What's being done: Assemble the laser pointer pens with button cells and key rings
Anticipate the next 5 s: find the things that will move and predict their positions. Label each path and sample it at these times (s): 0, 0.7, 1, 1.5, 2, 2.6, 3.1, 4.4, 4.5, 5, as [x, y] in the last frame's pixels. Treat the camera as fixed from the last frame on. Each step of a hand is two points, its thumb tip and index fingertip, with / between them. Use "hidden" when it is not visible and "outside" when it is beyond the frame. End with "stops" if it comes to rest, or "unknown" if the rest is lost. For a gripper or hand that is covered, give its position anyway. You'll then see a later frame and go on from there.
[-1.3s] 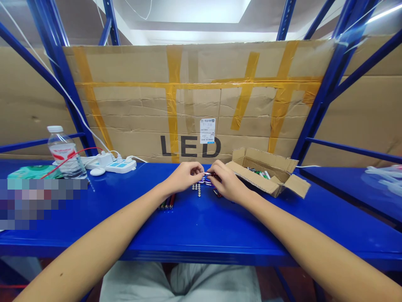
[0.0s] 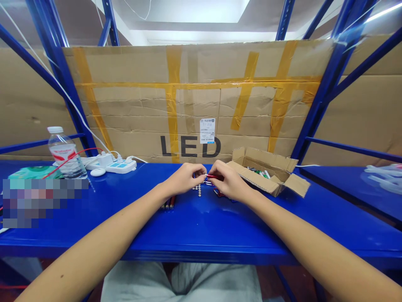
red laser pointer pen: [212, 176] [209, 176] [208, 175] [204, 163] [183, 161] [201, 174] [201, 173] [201, 170] [202, 168] [207, 174]
key ring with clip: hidden hidden hidden [217, 192] [212, 193] [213, 178] [212, 174] [215, 168] [216, 168] [213, 176]
left hand: [205, 177]/[206, 179] [205, 178]/[206, 180] [204, 177]/[206, 178] [196, 165]/[192, 165] [187, 151]/[188, 151] [208, 176]/[209, 177] [209, 175]/[207, 178] [203, 173]/[203, 172] [200, 170]/[202, 169] [208, 177]/[212, 176]
right hand: [210, 178]/[213, 179] [210, 178]/[210, 180] [209, 177]/[208, 180] [218, 168]/[220, 173] [216, 195]/[215, 196] [211, 177]/[215, 179] [212, 174]/[218, 174] [218, 167]/[220, 171] [219, 168]/[220, 171] [211, 178]/[213, 184]

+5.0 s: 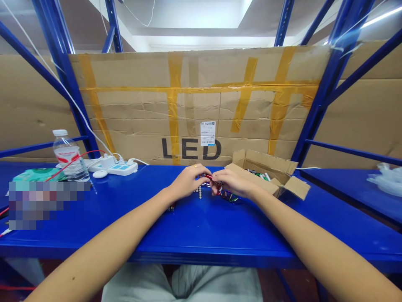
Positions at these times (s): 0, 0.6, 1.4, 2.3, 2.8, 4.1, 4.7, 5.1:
red laser pointer pen: [208, 176] [212, 172] [211, 173] [211, 173] [210, 173] [212, 172] stops
left hand: [209, 179]/[213, 178] [184, 149]/[202, 159] [185, 150]/[200, 160] [184, 150]/[198, 159] stops
right hand: [212, 180]/[213, 187] [212, 174]/[214, 177] [213, 176]/[214, 178] [214, 174]/[216, 179] [213, 175]/[217, 180] [215, 174]/[216, 181] [217, 171]/[214, 178] [216, 173]/[211, 177]

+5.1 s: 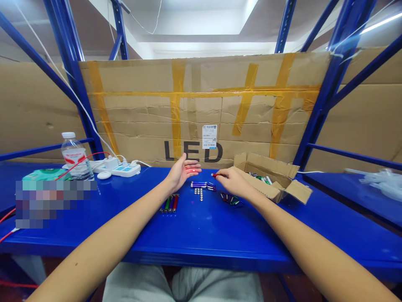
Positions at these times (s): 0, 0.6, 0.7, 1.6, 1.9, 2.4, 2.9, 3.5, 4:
red laser pointer pen: [215, 174] [215, 173] [215, 173] [201, 170] [202, 175] [202, 181] stops
left hand: [185, 153]/[198, 162] [185, 153]/[198, 162] [185, 152]/[198, 162] [199, 171]/[201, 172] [199, 177]/[199, 177] [197, 179]/[199, 181] stops
right hand: [218, 176]/[212, 180] [217, 174]/[213, 179] [217, 174]/[213, 178] [206, 172]/[204, 168] [212, 173]/[208, 173] [211, 179]/[208, 180] stops

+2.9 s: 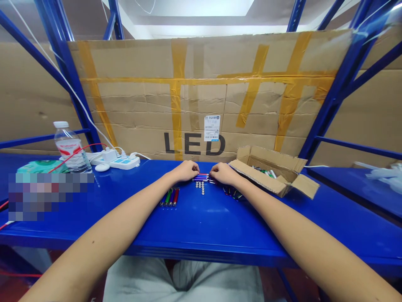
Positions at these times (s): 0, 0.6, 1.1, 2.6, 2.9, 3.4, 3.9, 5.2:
red laser pointer pen: [176, 196] [176, 196] [176, 196] [176, 198] [179, 194] [219, 171] [218, 170] [213, 181]
left hand: [197, 173]/[200, 174] [198, 172]/[200, 174] [198, 173]/[201, 174] [179, 187]/[180, 187] [182, 189]/[181, 184] [198, 204]/[194, 190] [203, 189]/[203, 190] [198, 193]/[200, 195]
right hand: [212, 173]/[211, 177] [212, 173]/[209, 176] [212, 173]/[208, 175] [181, 196]/[177, 198] [179, 202]/[182, 203] [219, 176]/[221, 171] [218, 175]/[219, 171] [216, 189]/[214, 188]

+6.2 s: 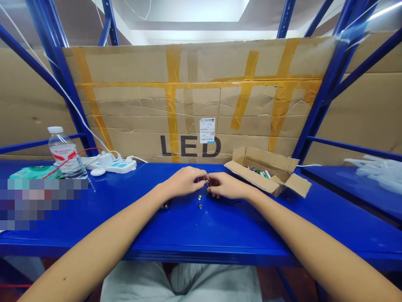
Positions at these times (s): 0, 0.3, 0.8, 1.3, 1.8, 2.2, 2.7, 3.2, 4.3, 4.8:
silver button cell: [200, 196] [200, 196] [200, 196] [199, 196] [206, 182] [207, 182] hidden hidden hidden hidden
silver button cell: [199, 199] [199, 199] [199, 199] [199, 199] [199, 199] [199, 199] [199, 199] [201, 199] [206, 181] hidden
left hand: [204, 182]/[209, 182] [204, 183]/[209, 185] [195, 193]/[203, 197] [195, 198]/[198, 199] [203, 186]/[205, 186] [206, 183]/[210, 184] [200, 189]/[202, 191] [197, 199]/[203, 201] [205, 181]/[209, 181] [198, 205]/[200, 204]

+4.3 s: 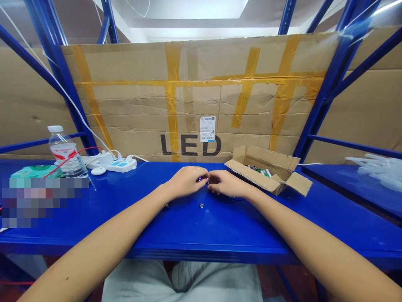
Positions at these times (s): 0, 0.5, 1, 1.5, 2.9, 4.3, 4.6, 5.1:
red laser pointer pen: [209, 181] [209, 181] [208, 181] [208, 172] [208, 174] stops
small metal end cap: [202, 206] [203, 203] [204, 178] [203, 172] [205, 174] [206, 173] [206, 174] hidden
left hand: [206, 180]/[209, 180] [199, 203]/[201, 203] [200, 181]/[203, 181] [202, 174]/[203, 174] [203, 176]/[204, 177] stops
right hand: [210, 186]/[210, 185] [212, 184]/[209, 184] [210, 186]/[208, 187] [210, 176]/[203, 174] [210, 177]/[207, 177] [212, 176]/[209, 178] [211, 176]/[209, 180] [211, 177]/[209, 182]

